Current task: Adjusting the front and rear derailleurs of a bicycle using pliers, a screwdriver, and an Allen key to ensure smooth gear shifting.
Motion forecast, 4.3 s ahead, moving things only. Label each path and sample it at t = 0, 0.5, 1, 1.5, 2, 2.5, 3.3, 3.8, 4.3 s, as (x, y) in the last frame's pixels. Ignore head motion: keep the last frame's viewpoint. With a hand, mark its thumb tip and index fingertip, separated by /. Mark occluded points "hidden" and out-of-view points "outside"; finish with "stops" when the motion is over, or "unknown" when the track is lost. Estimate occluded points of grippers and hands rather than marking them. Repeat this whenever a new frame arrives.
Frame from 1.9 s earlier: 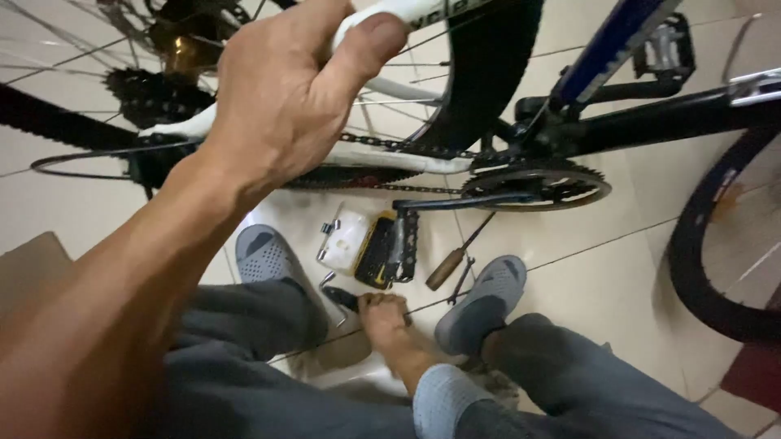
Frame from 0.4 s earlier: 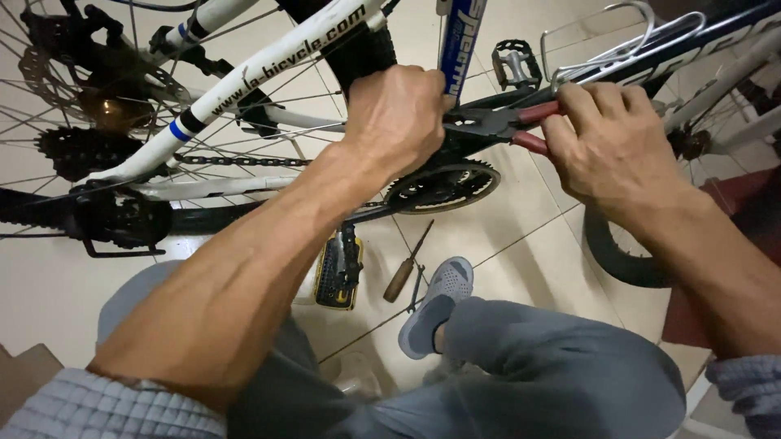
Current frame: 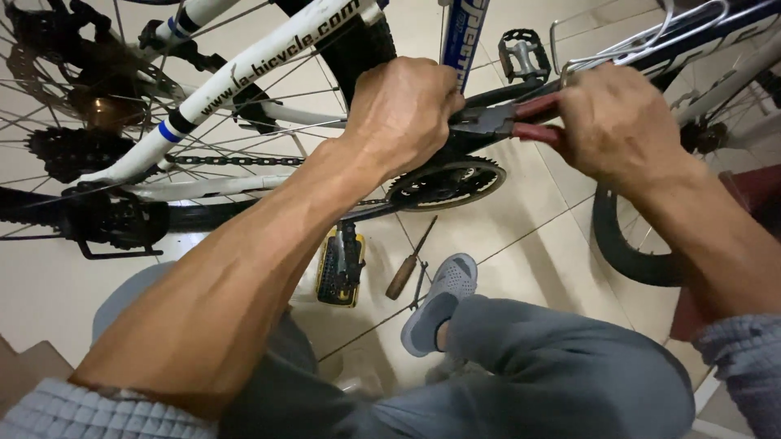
red-handled pliers: (508, 121) (510, 120) (508, 123) (506, 122) (526, 111) (541, 103) (520, 116) (509, 120) (506, 122)
bent silver socket wrench: (292, 332) (292, 332) (292, 332) (292, 332) (292, 332) (295, 335) (302, 342) (399, 205) (419, 163)
left hand: (456, 95)/(436, 117) (458, 98)/(435, 118) (458, 94)/(430, 118) (452, 110)/(431, 126) (343, 231)/(325, 228) (278, 322)/(277, 322) (309, 315)/(323, 304) (399, 154)/(404, 154) (420, 145)/(427, 131)
right hand: (518, 134)/(553, 100) (551, 85)/(566, 91) (507, 127)/(560, 104) (517, 118)/(549, 102) unknown

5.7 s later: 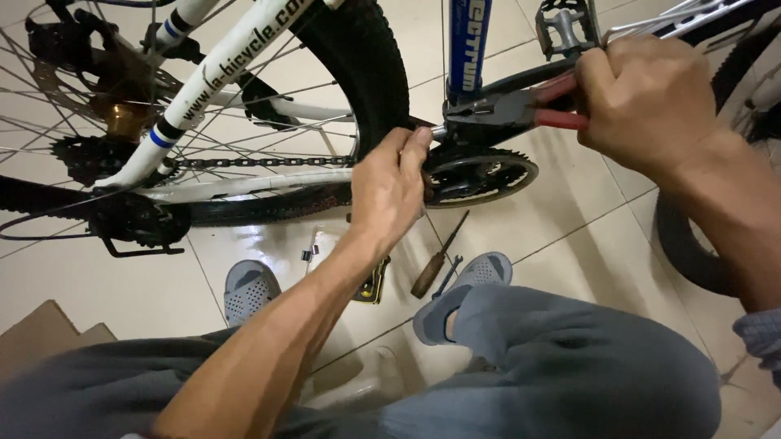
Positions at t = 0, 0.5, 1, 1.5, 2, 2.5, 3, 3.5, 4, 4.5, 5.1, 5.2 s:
bent silver socket wrench: (421, 165) (418, 185) (424, 158) (418, 180) (424, 151) (424, 148) (422, 163) (405, 187) (421, 149) (419, 146) hidden hidden
left hand: (423, 131)/(429, 150) (426, 117)/(431, 161) (423, 124)/(427, 143) (431, 137)/(431, 143) (428, 137)/(426, 135) (427, 134)/(419, 135) (431, 122)/(430, 142) (415, 125)/(416, 137) (438, 136)/(444, 137) (435, 125)/(437, 136) (483, 88)/(467, 91) (475, 82)/(458, 91)
right hand: (553, 96)/(600, 82) (530, 117)/(586, 80) (530, 115)/(586, 81) (523, 118)/(590, 81) (522, 120)/(596, 80) (525, 112)/(599, 77) (532, 113)/(598, 78) (528, 118)/(598, 79) (523, 121)/(599, 81) (533, 108)/(596, 78) (523, 118)/(592, 83) (525, 118)/(571, 82)

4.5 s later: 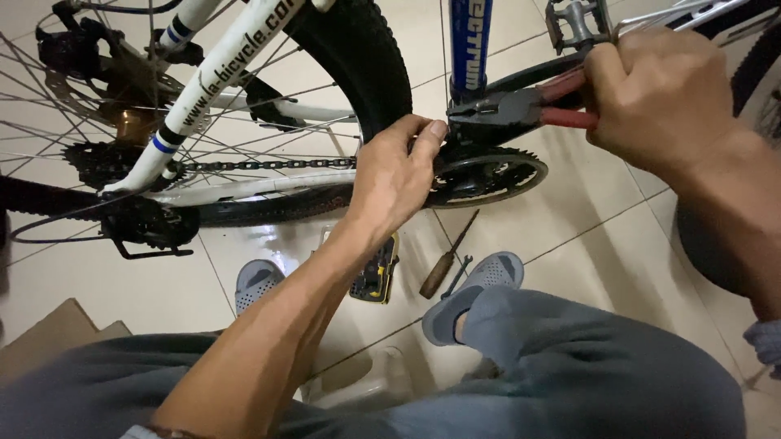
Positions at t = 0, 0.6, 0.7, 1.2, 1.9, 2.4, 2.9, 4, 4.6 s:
bent silver socket wrench: (417, 146) hidden hidden hidden hidden (325, 349) (332, 345) stops
left hand: (435, 124)/(440, 135) (484, 85)/(467, 89) (476, 79)/(459, 88) (465, 80)/(457, 95) (393, 169)/(393, 176) (322, 310)/(332, 305) (356, 226)/(352, 215) (479, 138)/(439, 131) (459, 153)/(447, 137)
right hand: (540, 104)/(606, 71) (529, 114)/(602, 77) (531, 114)/(580, 76) (528, 114)/(575, 86) (530, 109)/(566, 85) (541, 104)/(576, 84) (564, 91)/(585, 82) (537, 109)/(590, 89) (543, 102)/(595, 93)

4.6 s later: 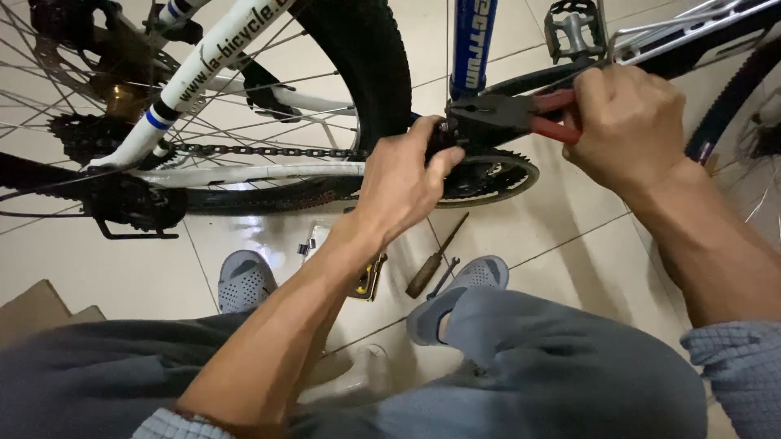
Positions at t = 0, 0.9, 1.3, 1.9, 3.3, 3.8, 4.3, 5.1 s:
red-handled pliers: (528, 115) (532, 115) (535, 117) (553, 115) (545, 110) (562, 108) (576, 105) (563, 108)
bent silver socket wrench: (317, 334) (317, 334) (326, 336) (320, 312) (334, 280) (315, 340) (312, 319) (354, 238)
left hand: (455, 150)/(443, 135) (306, 230)/(306, 238) (339, 313)/(333, 322) (334, 325)/(331, 330) (370, 262)/(391, 251) (318, 331)/(322, 331) (339, 357)/(343, 356) (395, 253)/(402, 252)
right hand: (538, 107)/(588, 101) (557, 109)/(583, 98) (543, 113)/(579, 106) (558, 118)/(581, 91) (563, 110)/(579, 79) unknown

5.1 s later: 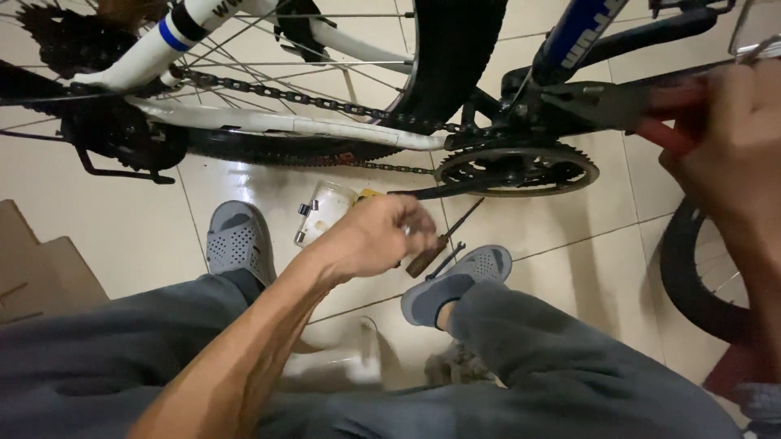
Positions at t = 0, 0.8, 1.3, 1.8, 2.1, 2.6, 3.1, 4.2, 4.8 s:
bent silver socket wrench: (409, 232) (419, 156) (434, 161) (477, 107) (480, 104) (489, 117) (490, 128) (494, 126) (465, 116)
left hand: (428, 243)/(434, 241) (440, 150)/(446, 144) (466, 149)/(466, 140) (506, 91)/(509, 121) (514, 88)/(513, 119) (510, 112)/(524, 100) (509, 115)/(519, 99) (511, 109)/(516, 111) (498, 106)/(505, 113)
right hand: (663, 127)/(695, 86) (653, 100)/(692, 76) (640, 111)/(696, 80) (622, 100)/(722, 83) (626, 101)/(725, 82) (640, 98)/(719, 75) (642, 97)/(721, 79) (641, 98)/(707, 74) (652, 99)/(722, 78)

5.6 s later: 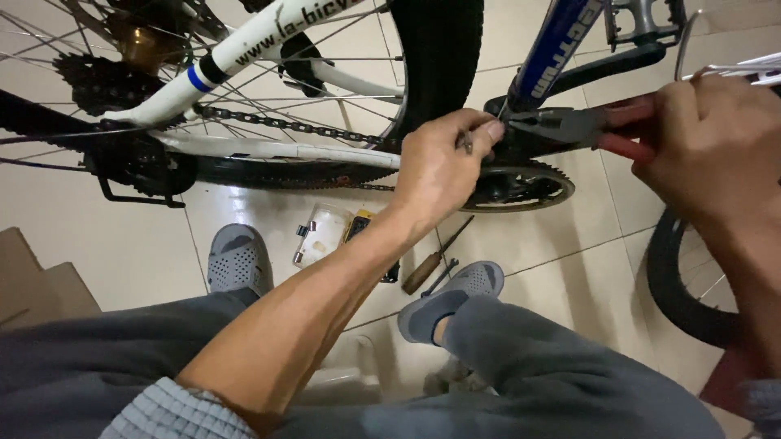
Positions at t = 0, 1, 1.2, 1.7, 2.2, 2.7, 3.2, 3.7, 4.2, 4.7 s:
bent silver socket wrench: (466, 140) (442, 186) (451, 192) (459, 189) (463, 157) (462, 190) (458, 189) (464, 159) (456, 185) (451, 170)
left hand: (495, 126)/(499, 131) (447, 129)/(460, 144) (455, 124)/(467, 147) (479, 123)/(476, 142) (480, 133)/(476, 128) (480, 119)/(488, 150) (487, 122)/(468, 162) (488, 142)/(468, 141) (480, 132)/(476, 153) (491, 117)/(487, 151)
right hand: (595, 125)/(644, 107) (627, 123)/(668, 104) (604, 127)/(668, 105) (617, 120)/(667, 106) (609, 129)/(658, 101) (604, 131)/(661, 104) (596, 123)/(661, 106) (595, 130)/(666, 104) (598, 115)/(661, 113) (598, 120)/(653, 109)

